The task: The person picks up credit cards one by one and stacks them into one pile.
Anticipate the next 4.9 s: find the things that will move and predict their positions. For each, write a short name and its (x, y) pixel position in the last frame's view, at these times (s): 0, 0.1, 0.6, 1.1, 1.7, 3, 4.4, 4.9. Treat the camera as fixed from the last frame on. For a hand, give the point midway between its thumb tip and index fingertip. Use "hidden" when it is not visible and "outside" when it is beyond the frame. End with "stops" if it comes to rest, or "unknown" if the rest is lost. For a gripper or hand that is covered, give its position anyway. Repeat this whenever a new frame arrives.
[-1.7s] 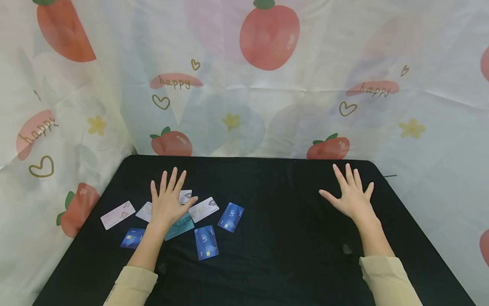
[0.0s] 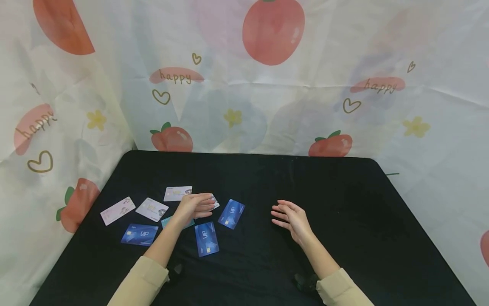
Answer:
blue VIP card: (231, 214) (231, 214) (231, 214) (231, 214) (233, 213) (236, 208) (242, 217) (246, 210)
left hand: (221, 194) (222, 195) (226, 197) (227, 198) (228, 198) (236, 201) (242, 210) (244, 205)
right hand: (288, 202) (283, 203) (265, 209) (259, 209) unknown

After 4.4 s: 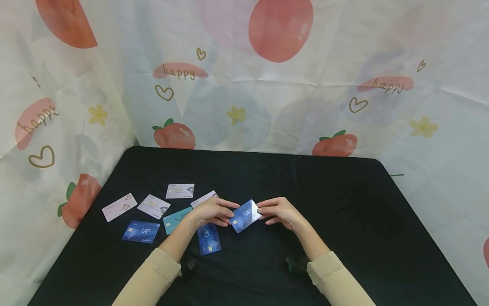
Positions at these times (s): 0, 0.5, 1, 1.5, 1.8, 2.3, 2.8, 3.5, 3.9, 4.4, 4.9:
blue VIP card: (244, 216) (249, 209) (254, 202) (256, 202) (257, 202) (260, 203) (261, 206) stops
left hand: (245, 210) (247, 204) (251, 205) (252, 205) (253, 203) (256, 204) (258, 204) (259, 205) stops
right hand: (265, 207) (271, 205) (277, 201) (278, 202) (280, 203) (282, 204) (284, 206) stops

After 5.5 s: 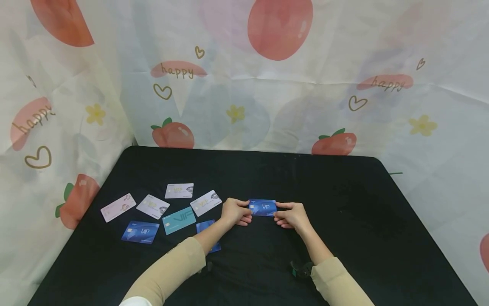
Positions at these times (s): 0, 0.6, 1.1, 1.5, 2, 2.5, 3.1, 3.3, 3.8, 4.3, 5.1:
left hand: (261, 206) (260, 205) (253, 203) (237, 199) (220, 209) (204, 219) (195, 228) (198, 230) (200, 230) (202, 231) (205, 232)
right hand: (283, 209) (284, 207) (287, 206) (284, 207) (266, 214) (248, 220) (234, 224) (231, 226) stops

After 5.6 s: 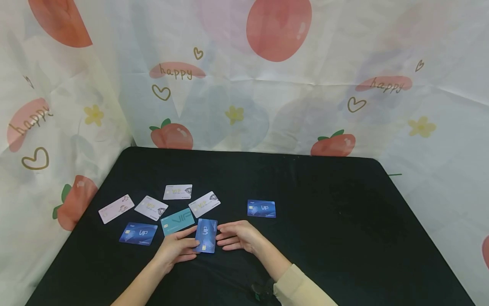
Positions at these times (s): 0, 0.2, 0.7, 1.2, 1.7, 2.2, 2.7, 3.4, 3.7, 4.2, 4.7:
blue VIP card: (206, 235) (206, 236) (212, 237) (218, 239) (223, 234) (233, 212) (238, 207) (245, 205) (251, 206) (260, 208) (262, 208)
left hand: (207, 233) (208, 233) (213, 233) (221, 233) (226, 227) (227, 214) (234, 208) (243, 206) (248, 206) (255, 206) (259, 206)
right hand: (228, 227) (228, 227) (231, 222) (236, 225) (243, 222) (256, 207) (260, 204) (267, 203) (273, 205) (281, 207) (284, 209)

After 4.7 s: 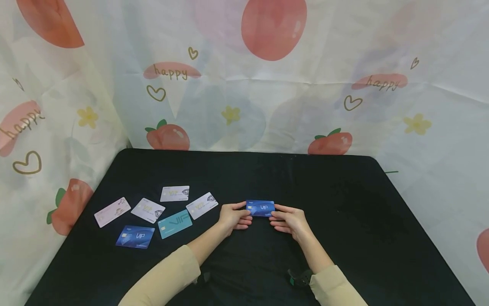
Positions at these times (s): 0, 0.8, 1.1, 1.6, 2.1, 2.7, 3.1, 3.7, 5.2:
left hand: (257, 206) (257, 205) (257, 205) (257, 206) (258, 207) (257, 207) (256, 206) (252, 204) (197, 202)
right hand: (282, 208) (281, 207) (281, 207) (281, 208) (280, 208) (280, 209) (280, 209) (283, 205) (241, 193)

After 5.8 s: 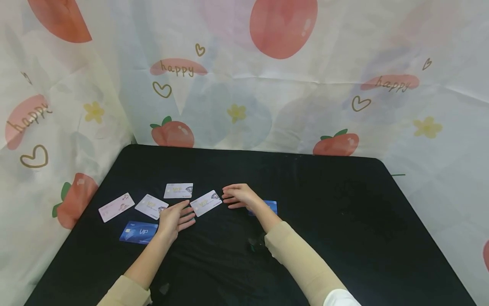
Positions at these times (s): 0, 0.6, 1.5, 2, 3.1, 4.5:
pale lilac illustrated card: (206, 203) (207, 201) (207, 201) (207, 200) (210, 198) (234, 198)
left hand: (197, 200) (194, 200) (198, 200) (202, 200) (206, 200) (229, 199)
right hand: (232, 190) (234, 191) (234, 191) (233, 190) (234, 191) (256, 199)

